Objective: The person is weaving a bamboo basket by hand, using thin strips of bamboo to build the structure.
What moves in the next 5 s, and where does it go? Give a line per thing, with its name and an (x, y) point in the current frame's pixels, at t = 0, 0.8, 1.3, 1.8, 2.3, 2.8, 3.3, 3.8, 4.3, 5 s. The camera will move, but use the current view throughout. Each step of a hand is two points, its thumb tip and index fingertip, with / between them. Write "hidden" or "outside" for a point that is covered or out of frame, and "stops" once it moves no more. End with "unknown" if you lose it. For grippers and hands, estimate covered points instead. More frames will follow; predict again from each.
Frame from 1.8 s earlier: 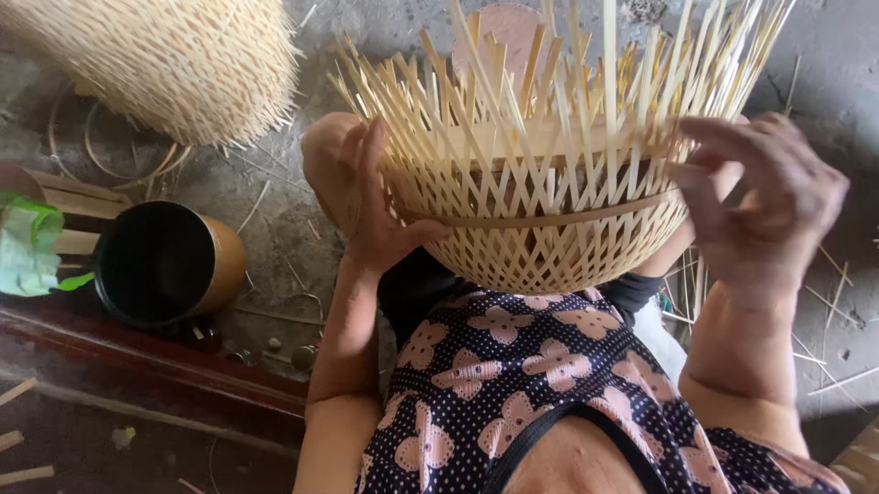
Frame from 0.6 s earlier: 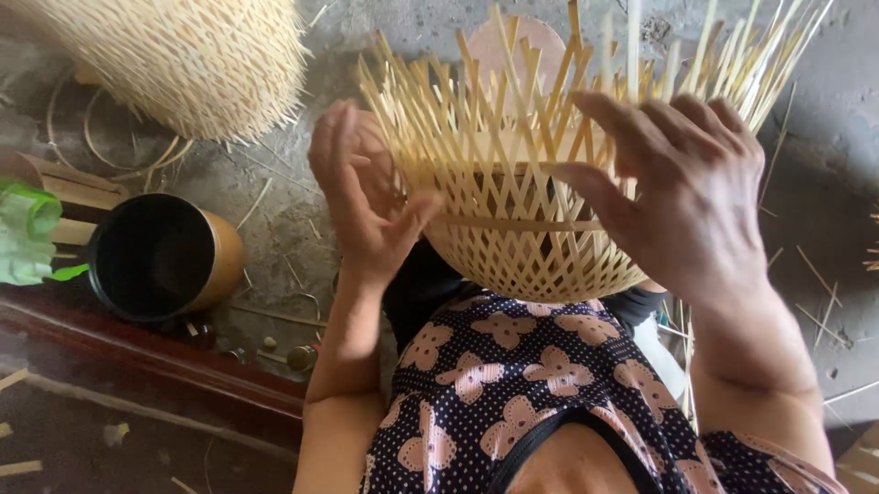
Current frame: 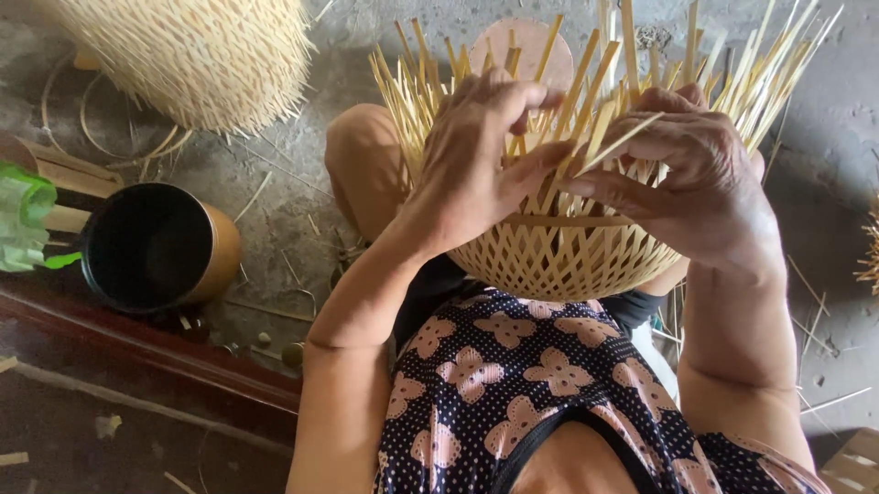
unfinished bowl-shaped bamboo basket: (556, 192) (573, 190) (581, 193) (588, 187) (592, 184) (613, 186) stops
left hand: (560, 148)/(545, 84) (564, 176)/(558, 177) (576, 180)/(579, 177) (608, 171)/(600, 117) (612, 175)/(620, 166) (628, 171)/(642, 160) (623, 181)/(635, 104) (621, 186)/(639, 121) (624, 178)/(659, 129) (645, 166)/(652, 167)
right hand: (572, 190)/(594, 176) (603, 160)/(617, 138) (600, 167)/(619, 154) (638, 179)/(652, 168) (637, 139)/(645, 110) (702, 148)/(718, 117) (667, 173)/(674, 161) (682, 178)/(690, 166) (689, 190)/(694, 178) (667, 177)/(692, 159)

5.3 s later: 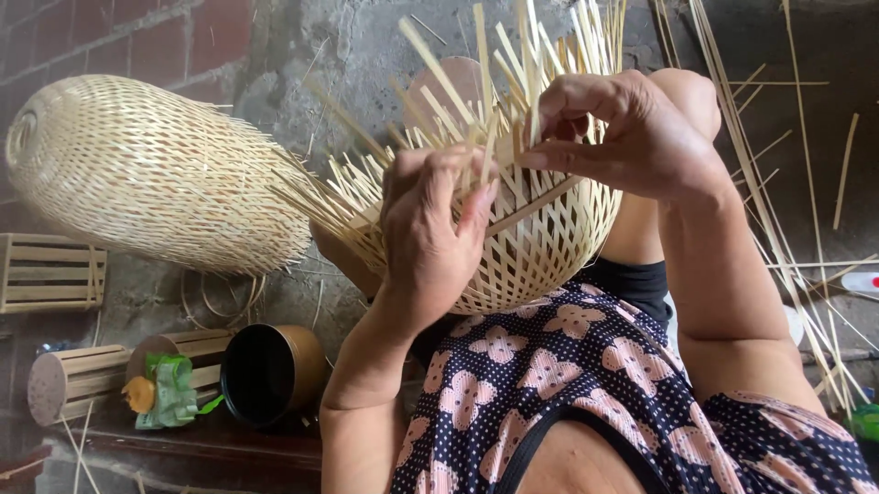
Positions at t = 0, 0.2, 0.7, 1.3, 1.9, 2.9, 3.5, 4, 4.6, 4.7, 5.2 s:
unfinished bowl-shaped bamboo basket: (478, 202) (478, 203) (478, 202) (471, 202) (461, 192) (447, 205) (427, 228) (431, 231) stops
left hand: (502, 176)/(486, 175) (487, 174)/(474, 154) (510, 183)/(493, 165) (519, 161)/(506, 152) (503, 166)/(479, 111) (340, 229)/(299, 213) (446, 198)/(376, 149) (451, 204)/(430, 194) (467, 202)/(450, 200) (469, 195)/(455, 195) (472, 195)/(430, 150)
right hand: (530, 170)/(542, 150) (528, 172)/(543, 154) (517, 185)/(530, 162) (561, 165)/(561, 156) (658, 60)/(671, 31) (572, 141)/(590, 82) (480, 187)/(489, 160) (460, 212)/(446, 139) (477, 180)/(469, 162) (474, 185)/(461, 164) (492, 175)/(489, 167)

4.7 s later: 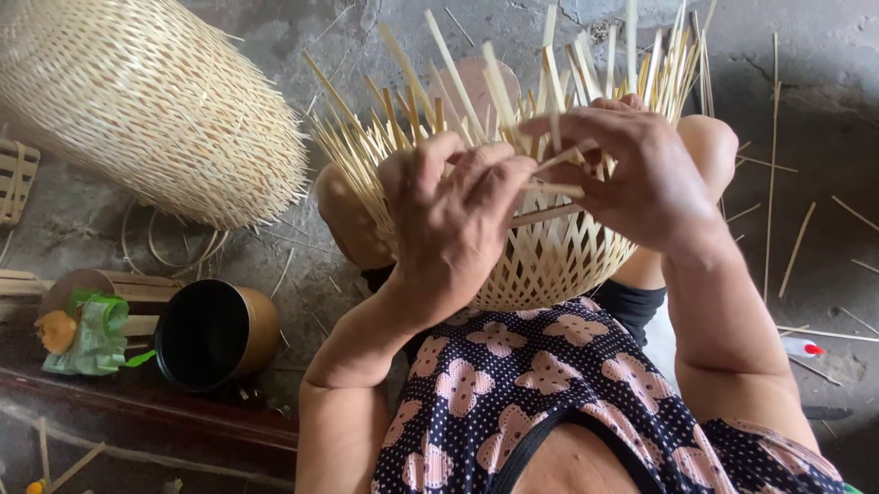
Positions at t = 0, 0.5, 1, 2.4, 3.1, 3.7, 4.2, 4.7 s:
unfinished bowl-shaped bamboo basket: (508, 199) (509, 197) (522, 198) (545, 186) (551, 184) (547, 183) (537, 172) (489, 192)
left hand: (529, 176)/(522, 171) (529, 177)/(507, 119) (547, 186)/(537, 155) (576, 171)/(566, 126) (554, 166)/(574, 111) (566, 163)/(581, 127) (456, 140)/(356, 76) (325, 182)/(288, 147)
right hand: (536, 167)/(530, 142) (559, 160)/(561, 150) (575, 170)/(582, 155) (620, 161)/(621, 143) (628, 168)/(626, 155) (635, 159)/(643, 149) (683, 105)/(703, 72) (671, 146)/(675, 87)

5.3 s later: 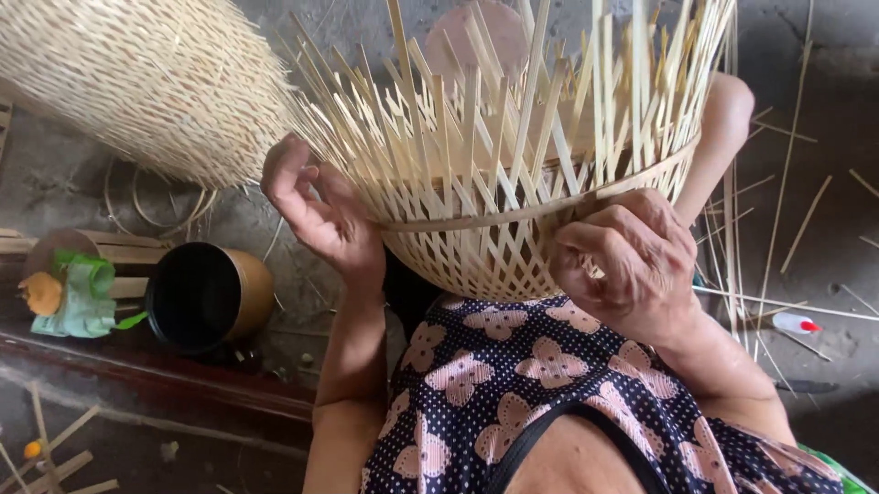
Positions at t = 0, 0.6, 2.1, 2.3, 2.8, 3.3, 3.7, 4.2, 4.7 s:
unfinished bowl-shaped bamboo basket: (505, 181) (538, 191) (580, 191) (586, 189) (618, 186) (612, 186) (625, 188) (614, 186) (625, 176)
left hand: (326, 175)/(309, 148) (525, 168)/(510, 112) (603, 177)/(599, 169) (596, 166)/(587, 149) (605, 158)/(635, 140) (586, 162)/(604, 135) (603, 178)/(603, 91) (594, 186)/(591, 129) (606, 162)/(611, 122)
right hand: (554, 236)/(567, 238) (636, 146)/(655, 107) (654, 150)/(656, 145) (676, 169)/(677, 154) (695, 104)/(719, 59) (624, 148)/(637, 135) (623, 159)/(646, 147) (636, 163)/(652, 136) (677, 247)/(680, 175)

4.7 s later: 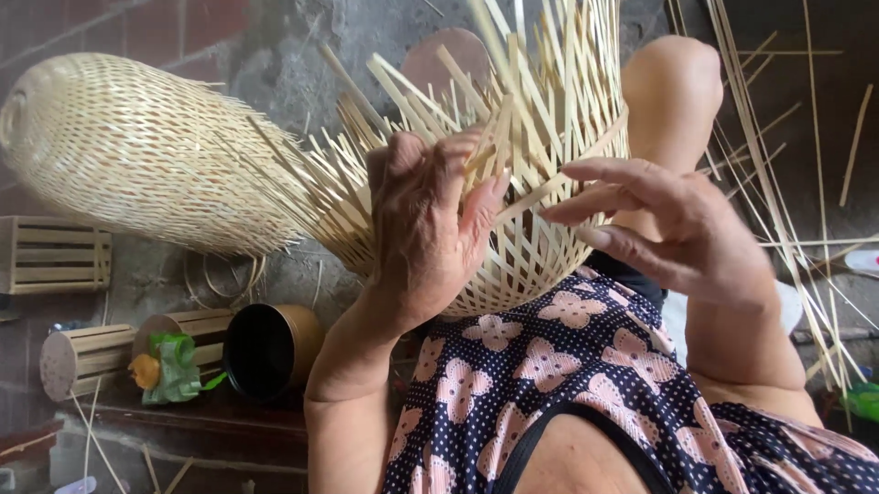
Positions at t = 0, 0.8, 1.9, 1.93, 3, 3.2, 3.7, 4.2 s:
unfinished bowl-shaped bamboo basket: (481, 196) (468, 190) (456, 200) (458, 201) (437, 236) (448, 234) (439, 233) (423, 242)
left hand: (508, 174)/(486, 144) (268, 241)/(215, 217) (314, 215)/(282, 206) (315, 214)/(284, 206) (448, 218)/(420, 220) (453, 229)/(427, 238) (450, 239)/(434, 245) (441, 214)/(419, 202)
right hand: (596, 237)/(572, 172) (641, 100)/(644, 59) (587, 172)/(608, 96) (583, 168)/(604, 96) (453, 210)/(439, 159) (450, 214)/(426, 160) (433, 216)/(467, 208) (433, 266)/(432, 254)

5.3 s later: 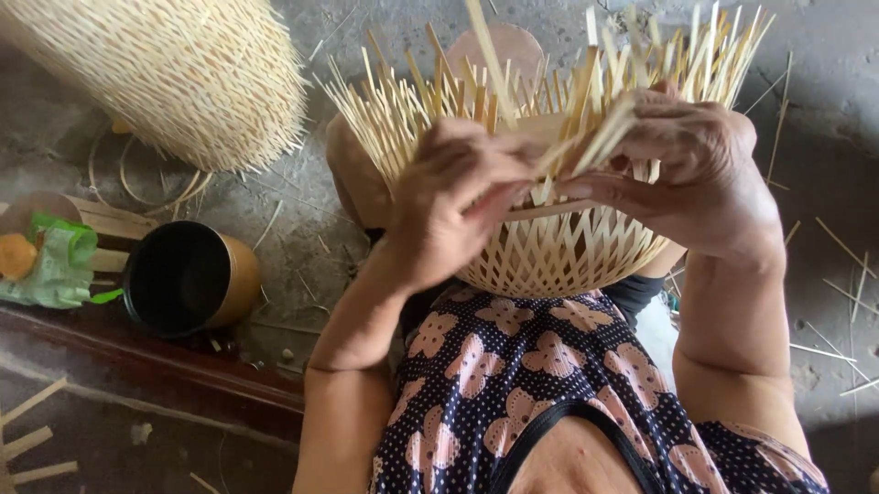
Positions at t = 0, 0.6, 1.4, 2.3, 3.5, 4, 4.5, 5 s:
unfinished bowl-shaped bamboo basket: (543, 185) (548, 184) (562, 184) (563, 184) (575, 183) (575, 181) (566, 184) (566, 183)
left hand: (532, 175)/(517, 181) (561, 184)/(550, 167) (567, 175)/(573, 166) (583, 158)/(582, 155) (584, 164)/(621, 121) (574, 177)/(622, 122) (601, 189)/(601, 120) (603, 161)/(614, 134)
right hand: (568, 177)/(575, 145) (626, 176)/(627, 162) (605, 140)/(623, 124) (644, 179)/(657, 170) (619, 174)/(649, 131) (608, 181)/(652, 169) (619, 180)/(639, 168) (653, 182)/(661, 175)

